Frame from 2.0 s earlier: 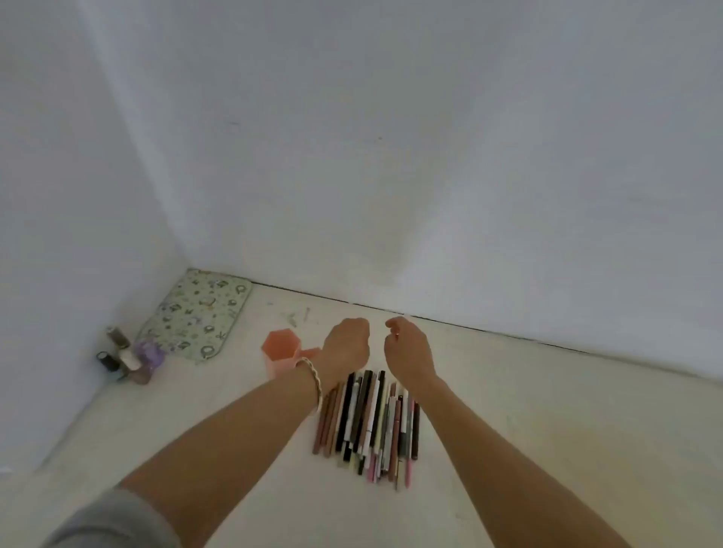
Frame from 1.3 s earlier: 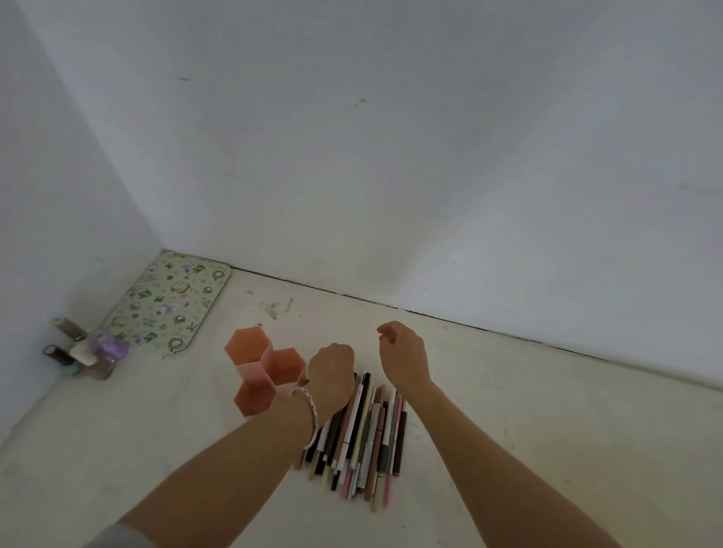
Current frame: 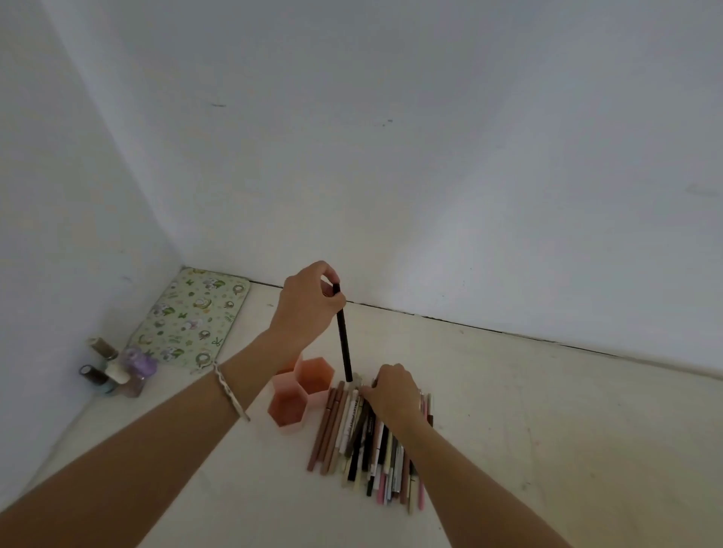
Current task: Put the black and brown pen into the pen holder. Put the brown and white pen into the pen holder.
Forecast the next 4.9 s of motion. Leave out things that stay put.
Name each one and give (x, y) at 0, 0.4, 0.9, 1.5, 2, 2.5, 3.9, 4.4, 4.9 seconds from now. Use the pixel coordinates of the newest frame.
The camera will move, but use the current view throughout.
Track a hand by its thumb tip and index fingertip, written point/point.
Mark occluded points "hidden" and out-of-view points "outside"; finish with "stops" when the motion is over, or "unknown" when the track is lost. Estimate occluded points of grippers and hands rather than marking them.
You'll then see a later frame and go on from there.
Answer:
thick black pen: (342, 333) (279, 289) (284, 348) stops
dark brown pen: (359, 416) (377, 354) (321, 330) hidden hidden hidden hidden hidden hidden
light brown pen: hidden hidden hidden hidden hidden (373, 353) (271, 357) stops
left hand: (340, 295)/(339, 288) (264, 255)/(261, 244) (251, 318)/(255, 304) (371, 376)/(374, 372) (381, 410)/(378, 409) (381, 338)/(377, 339) (250, 295)/(264, 280) (359, 401)/(362, 397) (350, 394)/(351, 379)
right hand: (361, 386)/(379, 389) (400, 320)/(402, 312) (349, 303)/(352, 297) (405, 334)/(402, 323) (439, 372)/(432, 362) (407, 391)/(402, 395) (300, 336)/(302, 323) (433, 358)/(428, 339) (431, 372)/(422, 362)

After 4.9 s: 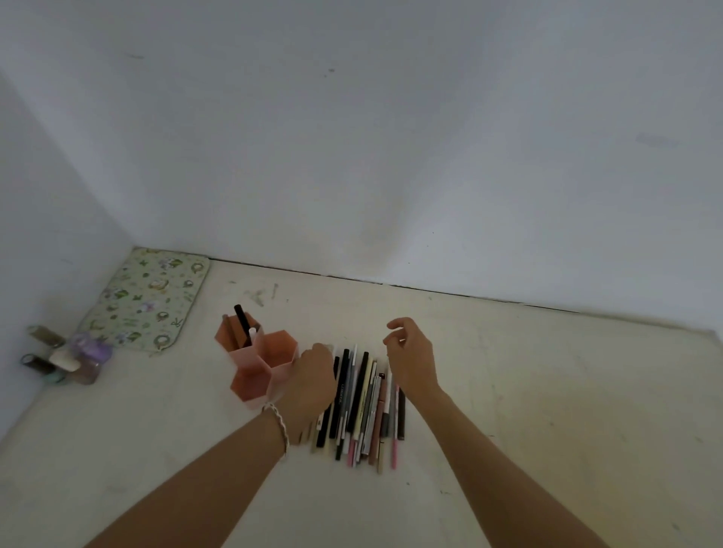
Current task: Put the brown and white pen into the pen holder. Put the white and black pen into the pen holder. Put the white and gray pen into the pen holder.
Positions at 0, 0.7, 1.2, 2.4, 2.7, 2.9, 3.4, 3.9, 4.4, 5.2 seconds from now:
white pen with gray tip: hidden (328, 301) (253, 268) hidden hidden hidden hidden hidden hidden hidden
slim black pen: (357, 392) (357, 392) (361, 335) (251, 340) (224, 341) stops
slim white pen: hidden hidden hidden hidden hidden hidden (333, 369) (311, 301) (218, 297) (232, 327)
left hand: (317, 365)/(318, 350) (332, 310)/(332, 266) (251, 243)/(237, 214) (278, 307)/(290, 291) (333, 363)/(331, 358) (332, 381)/(329, 363) (341, 345)/(329, 289) (321, 312)/(302, 255) (219, 296)/(207, 263) (291, 303)/(306, 296)
right hand: (396, 338)/(388, 329) (369, 348)/(370, 340) (383, 292)/(376, 295) (327, 313)/(315, 294) (395, 331)/(382, 318) (414, 343)/(402, 334) (377, 348)/(368, 339) (352, 344)/(358, 334) (347, 271)/(345, 271) (329, 297)/(322, 286)

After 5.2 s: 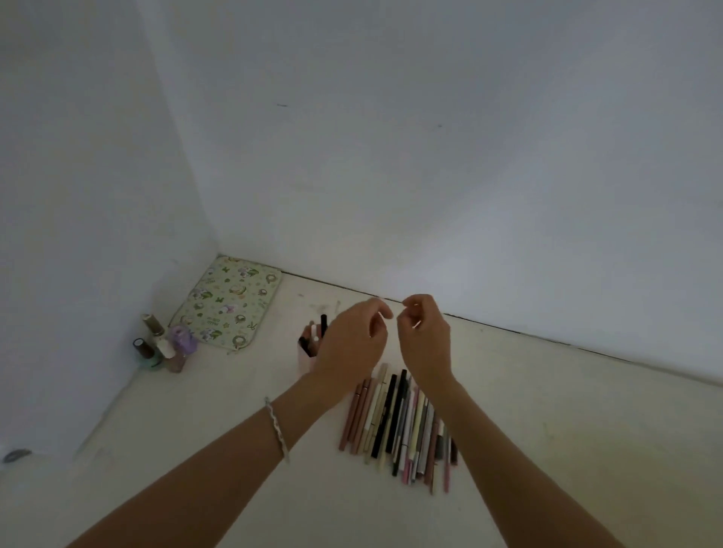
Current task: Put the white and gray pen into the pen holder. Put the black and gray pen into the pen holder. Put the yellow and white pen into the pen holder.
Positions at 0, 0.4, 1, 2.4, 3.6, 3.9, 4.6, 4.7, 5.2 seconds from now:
black pen: (396, 411) (409, 382) (426, 340) (318, 343) hidden hidden hidden hidden hidden
gray pen: hidden hidden hidden (341, 307) (300, 341) (300, 341) hidden hidden hidden
pale yellow pen: hidden hidden hidden hidden hidden hidden (397, 336) (394, 326) (322, 294)
left hand: (378, 319)/(391, 314) (399, 394)/(395, 377) (428, 338)/(413, 288) (273, 302)/(285, 287) (396, 389)/(397, 384) (398, 386)/(400, 384) (402, 323)/(396, 316) (400, 314)/(393, 303) (321, 275)/(313, 251)
right hand: (406, 317)/(402, 307) (480, 366)/(468, 348) (432, 371)/(426, 365) (368, 277)/(361, 268) (455, 367)/(443, 358) (451, 369)/(439, 361) (411, 377)/(422, 389) (406, 380)/(416, 392) (432, 310)/(431, 317)

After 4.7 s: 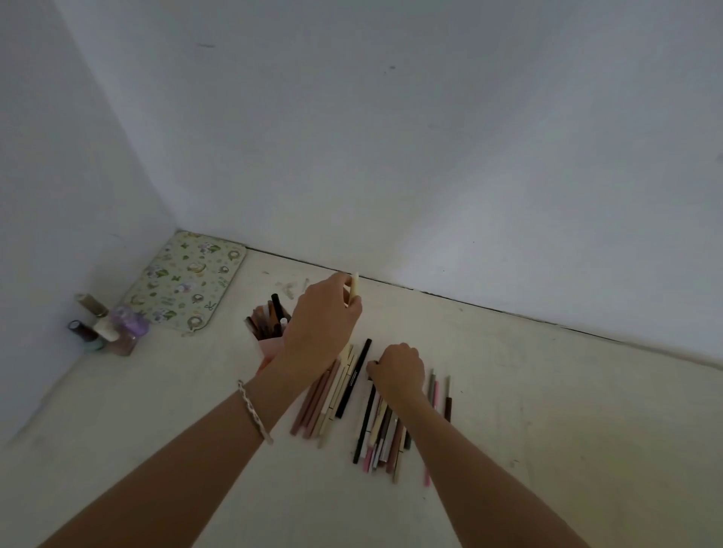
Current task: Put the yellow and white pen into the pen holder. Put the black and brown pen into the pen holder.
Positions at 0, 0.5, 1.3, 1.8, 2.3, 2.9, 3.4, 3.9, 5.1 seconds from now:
pale yellow pen: (351, 305) (264, 270) hidden hidden hidden hidden hidden hidden hidden
white pen with dark cap: hidden (378, 325) (279, 317) hidden hidden hidden hidden hidden hidden
long black pen: (354, 379) (354, 379) hidden hidden hidden (350, 291) (248, 280) (256, 326) hidden
thin dark green pen: (365, 423) (365, 423) (365, 423) (365, 423) (365, 423) (365, 423) (346, 306) (268, 287) hidden
left hand: (358, 292)/(352, 280) (263, 249)/(251, 221) (234, 293)/(249, 288) (360, 357)/(365, 353) (373, 353)/(374, 346) (358, 270)/(353, 253) (251, 260)/(247, 225) (204, 270)/(216, 253) (346, 371)/(352, 359)
right hand: (374, 362)/(383, 375) (396, 288)/(396, 295) (294, 305)/(288, 295) (424, 346)/(408, 329) (432, 355)/(416, 347) (369, 366)/(382, 376) (359, 260)/(361, 257) (308, 261)/(305, 250) (437, 351)/(423, 338)

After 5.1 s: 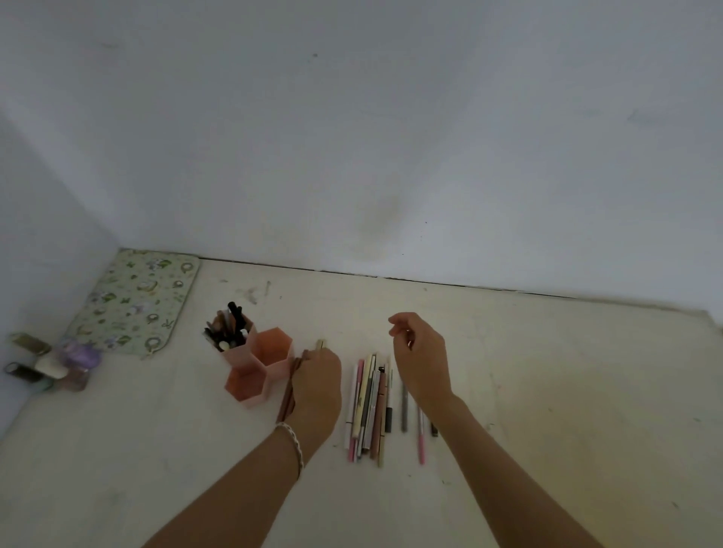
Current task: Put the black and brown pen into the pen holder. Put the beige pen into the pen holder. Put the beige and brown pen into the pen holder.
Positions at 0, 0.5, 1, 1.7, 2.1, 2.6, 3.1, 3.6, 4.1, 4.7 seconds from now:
beige pen: hidden hidden (323, 319) (175, 281) hidden hidden hidden hidden hidden hidden
beige pen: hidden hidden (328, 372) (315, 305) (227, 282) hidden hidden hidden hidden hidden
beige pen: (307, 392) (307, 392) (307, 392) hidden hidden hidden (320, 368) (330, 342) (286, 268) (172, 261)
pinkish brown pen: (298, 402) (298, 402) (298, 402) (298, 402) (298, 402) hidden hidden hidden (296, 411) (306, 288)
left hand: (319, 367)/(323, 355) (333, 359)/(331, 342) (323, 286)/(318, 274) (172, 257)/(145, 224) (178, 296)/(191, 291) (312, 328)/(316, 326) (318, 363)/(321, 352) (336, 327)/(329, 298) (291, 255)/(259, 198) (180, 259)/(121, 209)
right hand: (403, 334)/(389, 324) (403, 329)/(390, 324) (372, 332)/(363, 324) (330, 274)/(336, 254) (260, 259)/(260, 233) (338, 306)/(325, 293) (390, 341)/(380, 334) (377, 338)/(364, 328) (307, 370)/(306, 364) (321, 280)/(326, 248)

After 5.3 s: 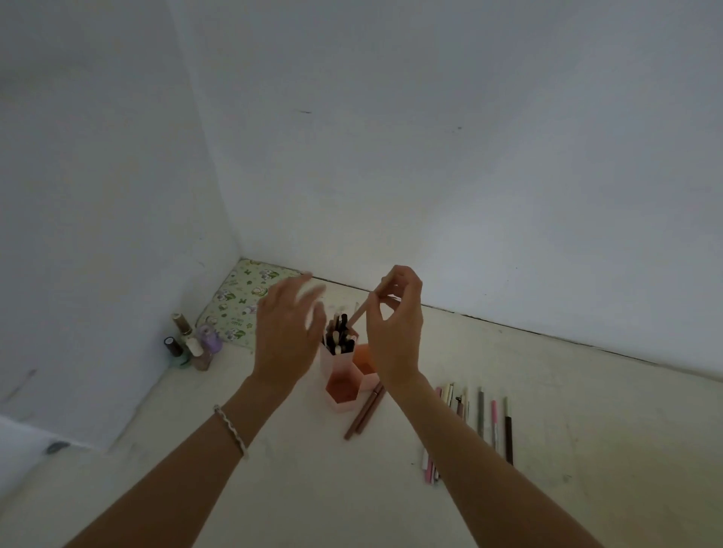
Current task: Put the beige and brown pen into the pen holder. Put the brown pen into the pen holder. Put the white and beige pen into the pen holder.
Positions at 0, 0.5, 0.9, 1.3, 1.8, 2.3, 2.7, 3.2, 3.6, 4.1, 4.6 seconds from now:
reddish brown pen: (371, 409) (371, 409) (382, 382) (395, 352) (414, 310) (370, 292) (331, 319) hidden hidden hidden hidden
reddish brown pen: (363, 412) (363, 412) (363, 412) (363, 412) (351, 423) (391, 396) (409, 306) (354, 313) hidden hidden hidden
left hand: (317, 302)/(321, 297) (379, 317)/(390, 311) (404, 413)/(405, 403) (409, 381)/(416, 375) (418, 275)/(419, 266) (368, 262)/(368, 248) (331, 305)/(336, 294) (307, 293)/(314, 274) (318, 289)/(325, 268) (423, 400)/(427, 394) (428, 397)/(420, 390)
right hand: (377, 295)/(386, 272) (410, 339)/(398, 307) (482, 367)/(474, 346) (480, 374)/(472, 350) (370, 385)/(392, 378) (399, 372)/(401, 363) (422, 292)/(437, 279) (361, 295)/(359, 285) (345, 331)/(343, 333) (483, 337)/(473, 313) (502, 369)/(489, 358)

